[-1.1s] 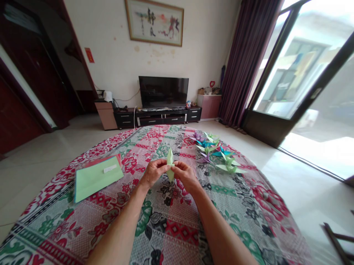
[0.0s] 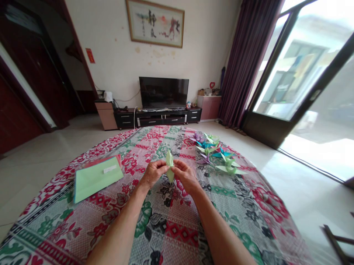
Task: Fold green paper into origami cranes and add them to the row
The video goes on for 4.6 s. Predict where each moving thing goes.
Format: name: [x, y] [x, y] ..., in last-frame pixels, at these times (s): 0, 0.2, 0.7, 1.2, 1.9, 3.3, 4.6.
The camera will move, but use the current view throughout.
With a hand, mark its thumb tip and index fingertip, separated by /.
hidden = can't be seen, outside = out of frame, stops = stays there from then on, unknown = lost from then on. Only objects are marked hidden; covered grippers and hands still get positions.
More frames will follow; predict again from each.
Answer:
left hand: [170, 167]/[171, 168] [170, 168]/[171, 168] [170, 166]/[170, 168] [170, 165]/[170, 167] [169, 164]/[172, 161] [167, 167]/[171, 166] [168, 164]/[169, 160]

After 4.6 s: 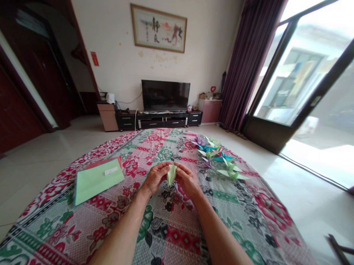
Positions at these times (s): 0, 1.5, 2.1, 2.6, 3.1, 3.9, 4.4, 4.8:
left hand: [170, 168]/[171, 163] [174, 169]/[174, 166] [174, 169]/[174, 169] [172, 170]/[173, 172] [172, 169]/[172, 164] [173, 169]/[174, 167] stops
right hand: [177, 169]/[174, 164] [176, 169]/[175, 168] [176, 170]/[176, 171] [177, 171]/[176, 170] [175, 171]/[176, 166] [175, 170]/[175, 165] [175, 169]/[175, 166] [176, 170]/[175, 169]

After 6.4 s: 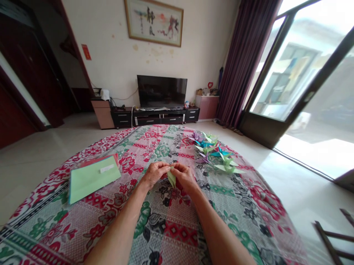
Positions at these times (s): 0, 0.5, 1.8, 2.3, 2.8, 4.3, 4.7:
light green origami crane: [171, 177] [171, 159] [175, 169] [174, 166] [173, 163] [169, 162] [169, 164]
left hand: [170, 168]/[171, 169] [167, 163]/[165, 160] [173, 169]/[173, 166] [170, 168]/[170, 166] stops
right hand: [171, 169]/[171, 166] [175, 164]/[175, 159] [177, 168]/[176, 165] [175, 165]/[173, 164] [174, 165]/[171, 162] [173, 168]/[170, 167] [174, 168]/[171, 168]

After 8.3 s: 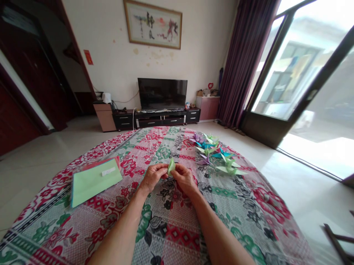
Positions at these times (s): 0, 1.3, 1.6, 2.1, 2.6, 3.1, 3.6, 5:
light green origami crane: [171, 166] [170, 169] [171, 167] [173, 167] [171, 167] [167, 174] [168, 171] [171, 168]
left hand: [167, 169]/[170, 166] [171, 172]/[170, 168] [172, 172]/[171, 169] [172, 172]/[171, 170] [170, 170]/[170, 171] [168, 169]/[166, 173] [168, 167]/[167, 170] [170, 173]/[171, 167]
right hand: [171, 171]/[170, 167] [173, 171]/[168, 168] [173, 170]/[169, 168] [175, 168]/[171, 168] [170, 172]/[169, 168] [168, 177]/[167, 169] [169, 178]/[170, 169] [172, 171]/[171, 168]

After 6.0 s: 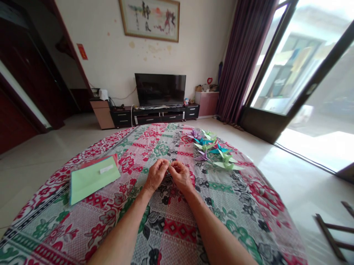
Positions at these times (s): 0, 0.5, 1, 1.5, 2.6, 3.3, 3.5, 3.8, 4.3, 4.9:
left hand: [168, 163]/[169, 163] [168, 162]/[168, 164] [166, 162]/[165, 165] [163, 162]/[161, 159] [168, 164]/[165, 157] [164, 162]/[162, 160] stops
right hand: [169, 167]/[170, 167] [170, 166]/[170, 166] [169, 167]/[170, 167] [174, 165]/[176, 161] [173, 164]/[171, 164] [174, 161]/[174, 161] [174, 161]/[175, 161] stops

